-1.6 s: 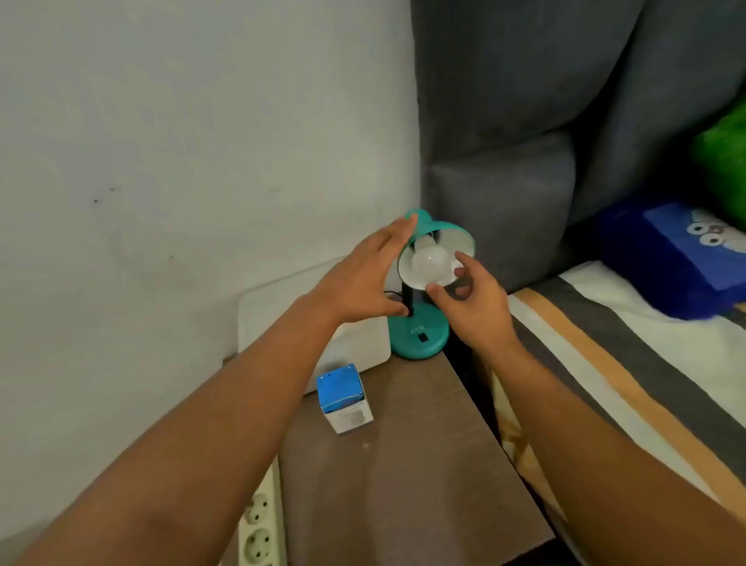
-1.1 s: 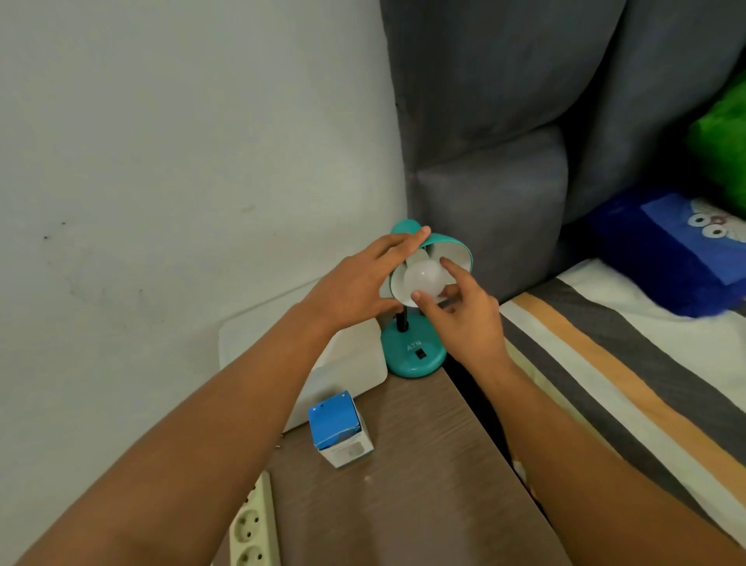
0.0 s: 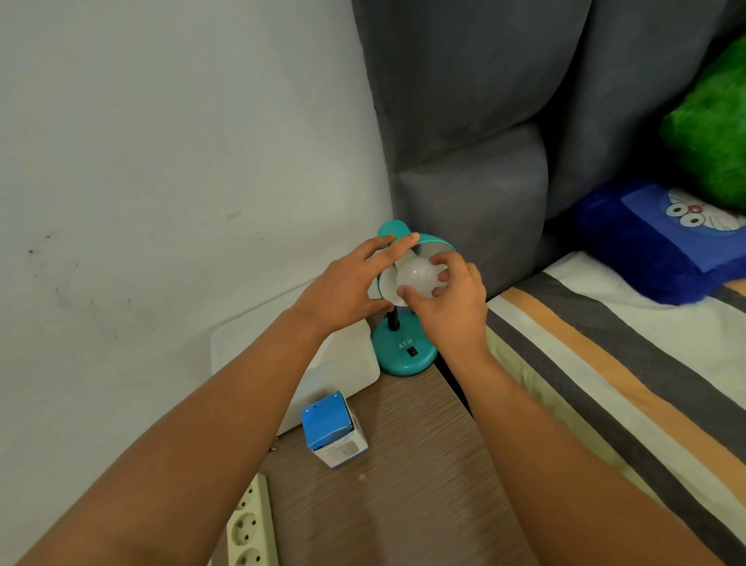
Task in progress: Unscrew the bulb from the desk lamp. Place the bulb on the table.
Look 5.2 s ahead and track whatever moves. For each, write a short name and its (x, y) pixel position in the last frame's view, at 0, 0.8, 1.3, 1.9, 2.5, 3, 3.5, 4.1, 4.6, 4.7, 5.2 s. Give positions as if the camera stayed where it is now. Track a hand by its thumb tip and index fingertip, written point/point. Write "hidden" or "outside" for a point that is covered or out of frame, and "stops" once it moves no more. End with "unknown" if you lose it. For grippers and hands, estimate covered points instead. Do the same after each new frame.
white light bulb: (416, 274) (415, 273) (415, 274) (419, 275) (421, 275) (420, 276) (430, 279) (443, 285) (461, 439) (456, 453) (420, 413)
left hand: (399, 303)/(412, 234) (400, 302)/(413, 234) (399, 303)/(414, 232) (403, 303)/(417, 234) (403, 303)/(418, 234) (403, 299)/(417, 231) (402, 301)/(416, 231) (397, 312)/(412, 227) (411, 480)/(373, 412) (412, 503)/(374, 437) (426, 504)/(399, 453)
right hand: (397, 286)/(431, 260) (410, 274)/(427, 276) (407, 266)/(421, 282) (397, 290)/(436, 259) (415, 268)/(433, 273) (415, 271)/(422, 289) (406, 291)/(450, 271) (422, 298)/(460, 278) (448, 456)/(475, 428) (441, 473)/(469, 444) (408, 427)/(434, 402)

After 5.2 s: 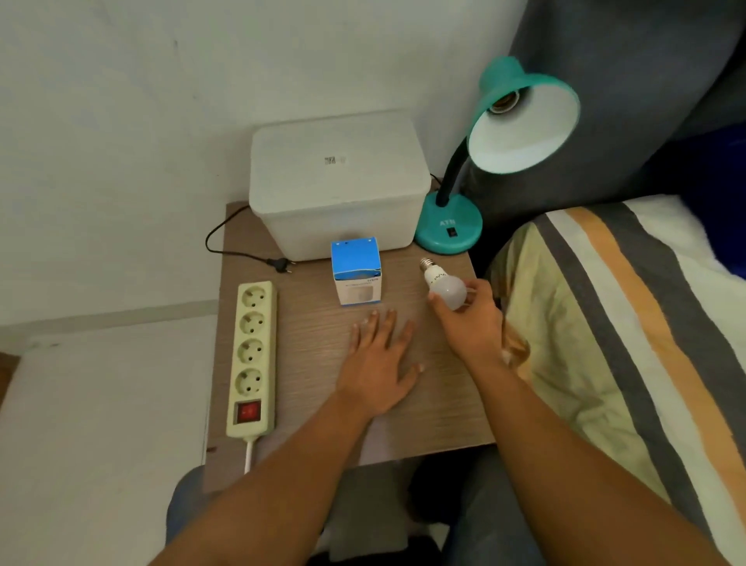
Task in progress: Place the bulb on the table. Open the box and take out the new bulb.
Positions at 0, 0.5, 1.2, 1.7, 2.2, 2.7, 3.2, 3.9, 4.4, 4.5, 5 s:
white light bulb: (445, 287) (440, 276) (433, 278) (421, 278) (409, 279) (397, 280) stops
white light bulb: hidden hidden hidden hidden (354, 273) (354, 273) (352, 271) (353, 272) (369, 238) (374, 235) (399, 242)
left hand: (422, 360)/(410, 315) (419, 362)/(409, 320) (379, 343)/(361, 305) (367, 305)/(344, 247) (359, 299)/(333, 244) (360, 297)/(324, 224) (358, 299)/(327, 225) (357, 301)/(326, 226) (356, 297)/(324, 223) (358, 297)/(328, 227) (355, 299)/(339, 246)
right hand: (431, 294)/(462, 283) (422, 282)/(453, 269) (423, 276)/(462, 251) (366, 279)/(370, 247) (372, 251)/(369, 238) (370, 217)/(374, 218) (354, 272)/(362, 246) (346, 275)/(362, 254) (368, 228)/(385, 222) (379, 222)/(392, 222) (409, 227)/(412, 232)

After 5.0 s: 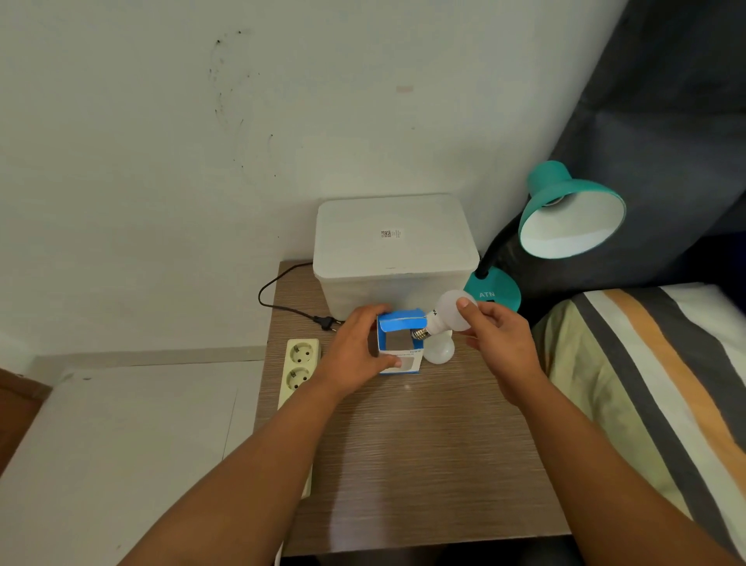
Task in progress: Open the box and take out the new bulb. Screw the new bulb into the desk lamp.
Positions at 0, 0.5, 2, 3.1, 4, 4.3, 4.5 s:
white light bulb: (450, 313) (480, 337) (617, 262) (573, 229) (573, 221) (571, 225) (579, 222)
blue and white bulb carton: (400, 343) (404, 343) (444, 348) stops
left hand: (401, 363)/(389, 310) (403, 345)/(394, 319) (536, 221)/(544, 187) (539, 212)/(555, 183) stops
right hand: (462, 301)/(462, 304) (503, 324)/(497, 315) (598, 268)/(647, 256) (574, 218)/(585, 233) (548, 220)/(606, 219) (577, 214)/(583, 229) (550, 222)/(599, 218)

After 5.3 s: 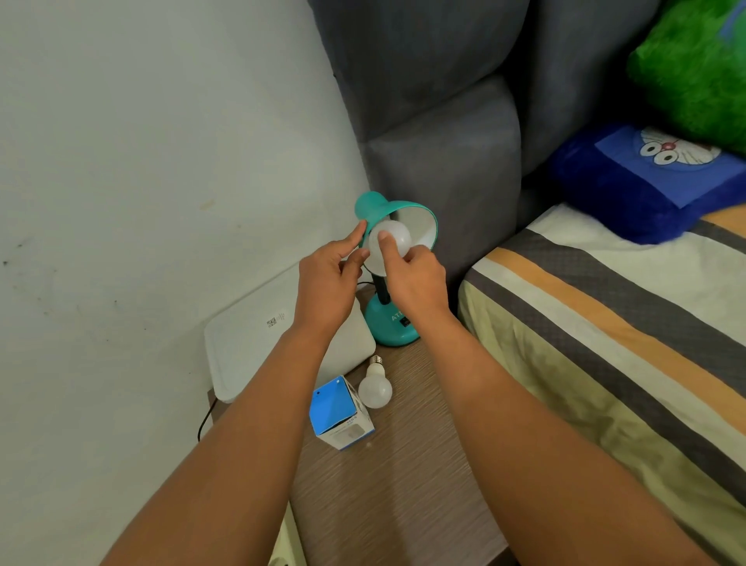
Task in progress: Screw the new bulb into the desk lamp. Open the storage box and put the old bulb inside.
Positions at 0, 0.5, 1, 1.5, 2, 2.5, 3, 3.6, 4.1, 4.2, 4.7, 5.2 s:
left hand: (363, 248)/(359, 219) (364, 248)/(360, 219) (362, 248)/(359, 219) (363, 249)/(360, 219) (364, 248)/(361, 219) (365, 247)/(362, 219) (365, 247)/(362, 217) (364, 247)/(360, 218) (370, 262)/(354, 224) (360, 270)/(343, 234) (244, 364)/(228, 346) (262, 385)/(233, 367)
right hand: (385, 233)/(396, 251) (378, 248)/(410, 230) (380, 251)/(415, 227) (380, 251)/(409, 220) (401, 230)/(415, 217) (389, 227)/(408, 234) (392, 236)/(413, 213) (374, 243)/(406, 235) (388, 258)/(417, 226) (392, 265)/(412, 232) (328, 327)/(329, 308) (302, 344)/(336, 288)

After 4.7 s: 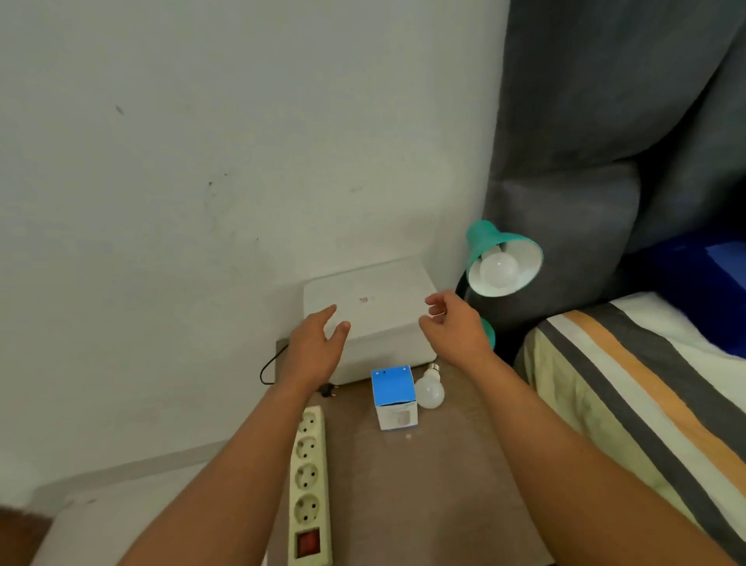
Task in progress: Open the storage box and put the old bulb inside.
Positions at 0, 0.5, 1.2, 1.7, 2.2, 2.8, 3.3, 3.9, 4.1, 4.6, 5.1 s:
white light bulb: (429, 389) (429, 389) (429, 389) (429, 389) (429, 389) (429, 389) (429, 389) (429, 389) (429, 389) (428, 387) (438, 350)
white storage box lid: (369, 300) (368, 300) (359, 283) (382, 366) (442, 504) (410, 512) (426, 503) stops
left hand: (346, 322)/(333, 304) (344, 347)/(322, 324) (329, 340)/(304, 298) (345, 448)/(310, 389) outside/(363, 522) outside/(368, 536) outside/(358, 540) (349, 463)/(321, 438) (335, 388)/(292, 363) (340, 342)/(316, 321) (340, 340)/(305, 315)
right hand: (424, 317)/(427, 302) (390, 325)/(426, 291) (389, 317)/(436, 269) (425, 422)/(454, 362) outside/(522, 486) outside/(491, 504) (490, 562)/(507, 497) (459, 457)/(460, 416) (443, 422)/(435, 387) (418, 409)/(414, 377) (432, 376)/(429, 334)

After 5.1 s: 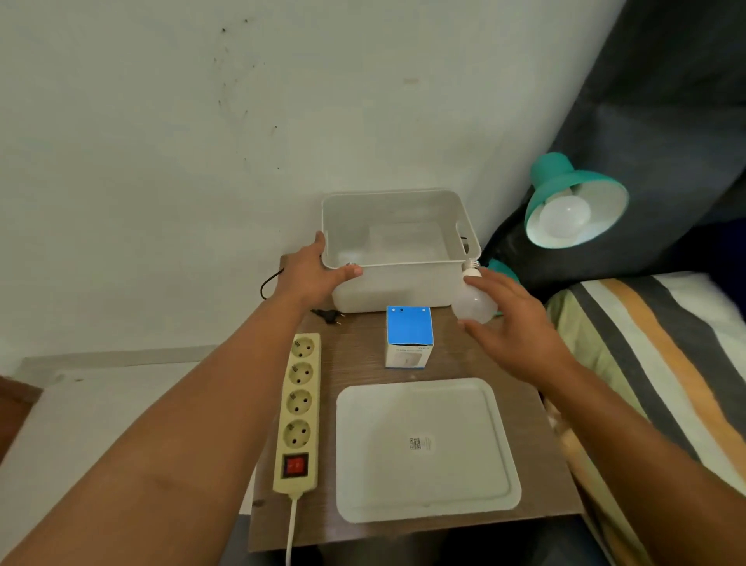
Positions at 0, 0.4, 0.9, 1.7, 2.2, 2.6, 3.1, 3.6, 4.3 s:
white light bulb: (473, 298) (430, 226) (427, 234) (435, 245) (435, 245) (435, 245) (435, 245) hidden hidden
white storage box lid: (424, 447) (424, 447) (424, 447) (425, 447) (424, 449) (429, 458) (435, 416) (406, 284) (399, 224)
left hand: (361, 267)/(322, 231) (361, 265)/(320, 230) (359, 266)/(320, 231) (389, 469)/(348, 422) (380, 523)/(337, 464) (385, 544)/(343, 479) (379, 512)/(334, 432) (342, 358)/(321, 293) (356, 270)/(342, 239)
right hand: (462, 324)/(467, 278) (422, 243)/(430, 206) (428, 251)/(429, 219) (468, 462)/(496, 401) (481, 528)/(504, 456) (489, 537)/(507, 468) (500, 495)/(532, 408) (464, 343)/(488, 281) (440, 266)/(455, 236)

